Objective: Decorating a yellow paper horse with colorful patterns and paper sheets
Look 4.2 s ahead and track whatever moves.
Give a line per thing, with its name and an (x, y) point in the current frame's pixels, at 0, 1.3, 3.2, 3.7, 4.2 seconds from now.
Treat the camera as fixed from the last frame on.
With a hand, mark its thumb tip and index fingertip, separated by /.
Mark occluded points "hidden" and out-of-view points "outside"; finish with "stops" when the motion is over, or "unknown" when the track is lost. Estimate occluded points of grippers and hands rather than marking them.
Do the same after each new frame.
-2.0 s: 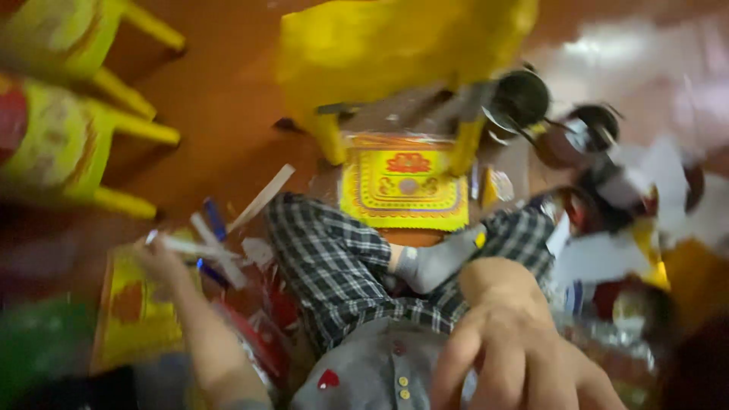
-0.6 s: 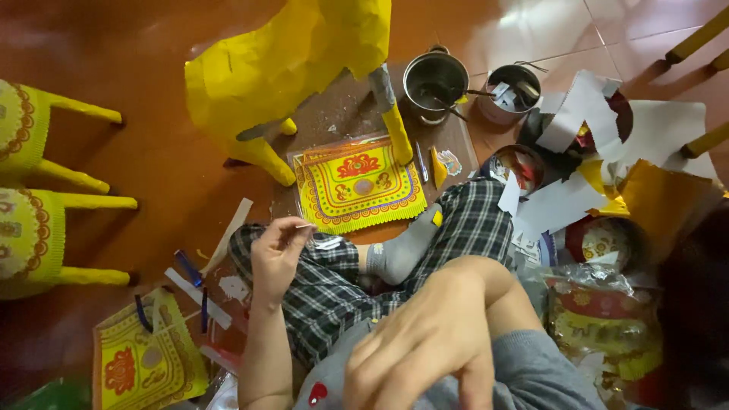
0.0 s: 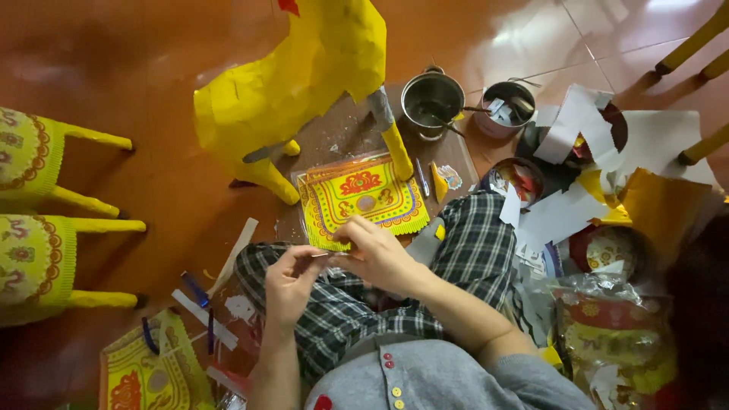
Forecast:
long white paper strip: (325, 254) (210, 344) outside (382, 3) (392, 21)
left hand: (325, 256)/(322, 253) (196, 334)/(202, 335) unknown
right hand: (331, 259)/(336, 241) (374, 233)/(376, 231) outside unknown

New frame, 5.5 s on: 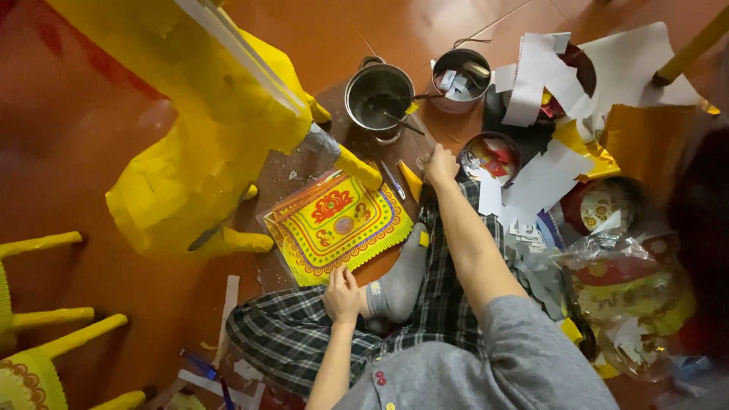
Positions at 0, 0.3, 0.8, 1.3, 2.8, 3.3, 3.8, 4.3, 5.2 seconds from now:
small colorful paper ornament: (424, 163) (424, 163) (391, 188) (360, 262) (376, 143) (316, 209) (196, 17) outside outside
left hand: (348, 272)/(345, 267) (348, 272)/(346, 269) (351, 271)/(350, 270) (357, 269)/(343, 254) (352, 257)/(353, 245) (329, 250)/(316, 239) (157, 70)/(133, 73) outside outside
right hand: (426, 157)/(435, 154) (431, 157)/(436, 155) (395, 200)/(388, 203) (355, 266)/(351, 255) (369, 150)/(365, 142) (326, 260)/(310, 234) (259, 123)/(226, 84) outside unknown

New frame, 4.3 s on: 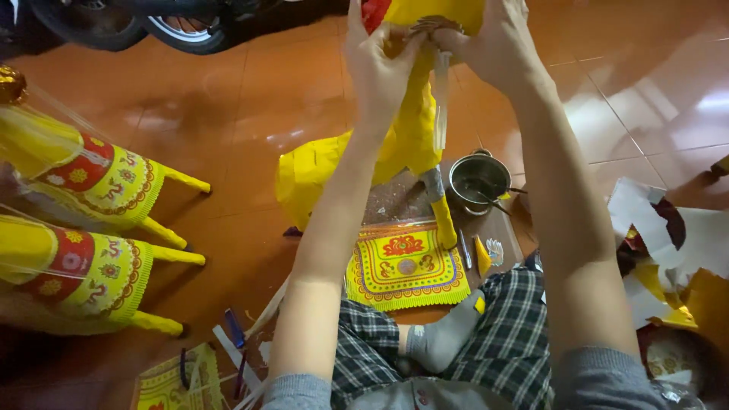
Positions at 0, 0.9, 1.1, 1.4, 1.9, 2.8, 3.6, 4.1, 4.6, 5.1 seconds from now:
dark glue brush stick: (492, 202) (492, 202) (492, 202) hidden hidden hidden (466, 194) (481, 198) (406, 275) (405, 280)
white fringed paper tail: hidden hidden hidden hidden hidden hidden (256, 284) (268, 278) (365, 263) (368, 263)
left hand: (420, 35)/(412, 38) (421, 13)/outside (388, 64)/(361, 39) (252, 172)/(229, 150) (198, 360)/(194, 357) (298, 263)/(291, 264) (254, 277)/(246, 281) (268, 280)/(258, 268) (362, 252)/(361, 239) (364, 265)/(361, 243)

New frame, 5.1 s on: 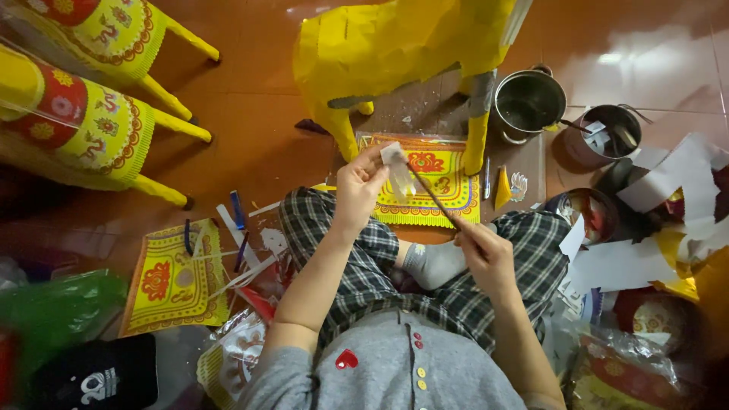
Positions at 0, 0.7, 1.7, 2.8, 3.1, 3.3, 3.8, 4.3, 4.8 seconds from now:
yellow paper horse with red mane: (404, 48) (404, 48) (404, 48) (441, 41) (466, 38) (480, 47) (498, 49) (502, 55) (454, 34)
dark glue brush stick: (433, 196) (538, 111) hidden hidden hidden hidden hidden hidden hidden
white fringed paper tail: (398, 169) (347, 159) (243, 176) (305, 133) (343, 81) (348, 62) hidden hidden hidden
left hand: (392, 170)/(395, 144) (334, 154)/(328, 136) (228, 175)/(223, 167) (299, 133)/(300, 124) (338, 86)/(341, 75) (345, 78)/(345, 63) (398, 96)/(393, 66) (379, 101)/(373, 62) (381, 162)/(373, 137)
right hand: (459, 232)/(453, 215) (548, 138)/(545, 134) (316, 174)/(314, 171) (366, 139)/(394, 128) (385, 152)/(405, 137) (394, 163)/(407, 151) (419, 173)/(426, 161) (433, 171)/(436, 158) (384, 164)/(395, 146)

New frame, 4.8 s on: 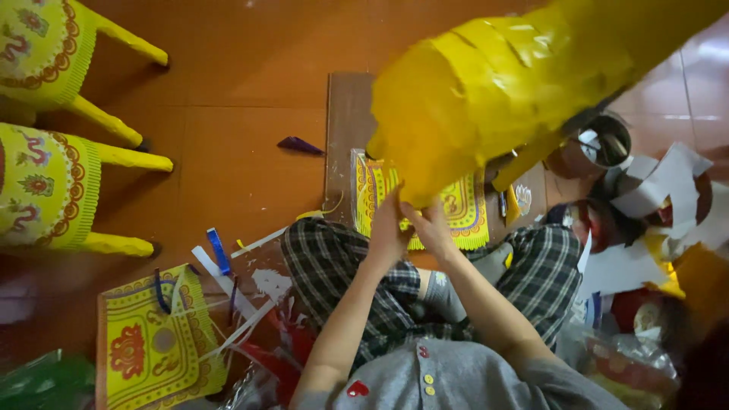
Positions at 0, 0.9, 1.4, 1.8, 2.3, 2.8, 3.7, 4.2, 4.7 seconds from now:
yellow paper horse with red mane: (518, 82) (436, 81) (465, 75) stops
gray paper cutout: hidden hidden hidden hidden hidden hidden (569, 326) (578, 343) (493, 259)
left hand: (408, 211)/(392, 179) (364, 161)/(353, 157) (282, 212)/(268, 206) (210, 345)/(204, 349) (286, 274)/(284, 270) (437, 259)/(422, 261) (442, 260)/(426, 262) (439, 261)/(424, 263) (468, 255)/(471, 252)
right hand: (401, 204)/(412, 182) (496, 150)/(512, 132) (437, 232)/(440, 229) (419, 236)/(420, 235) (489, 230)/(486, 227) (622, 344)/(620, 351) (565, 345)/(563, 347) (582, 352)/(586, 349) (494, 258)/(495, 256)

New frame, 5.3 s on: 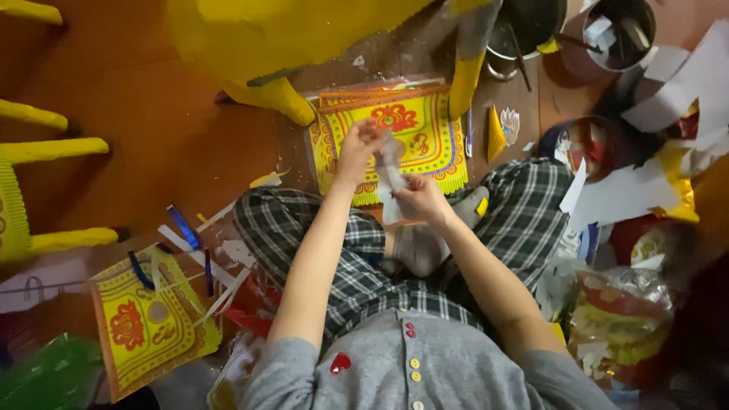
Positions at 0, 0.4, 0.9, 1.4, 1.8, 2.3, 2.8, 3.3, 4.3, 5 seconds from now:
gray paper cutout: (390, 177) (391, 147) (397, 145) (395, 144) (384, 134) (385, 132) (389, 148) (387, 132) (387, 132) (363, 184)
yellow patterned paper sheet: (393, 145) (393, 145) (393, 145) (393, 145) (393, 145) (393, 145) (393, 145) (393, 145) (387, 158) (365, 217)
left hand: (389, 141)/(373, 118) (384, 126)/(388, 105) (397, 142)/(394, 113) (399, 126)/(395, 107) (333, 171)/(319, 157) (350, 176)/(347, 183) (398, 219)/(395, 200) (339, 160)/(313, 152) (325, 169)/(318, 159) (302, 174)/(293, 160)
right hand: (391, 194)/(389, 179) (390, 160)/(393, 150) (400, 176)/(404, 159) (383, 214)/(384, 196) (392, 171)/(388, 142) (397, 154)/(395, 135) (404, 152)/(399, 123) (392, 174)/(393, 160) (363, 206)/(368, 204) (329, 298)/(321, 293)

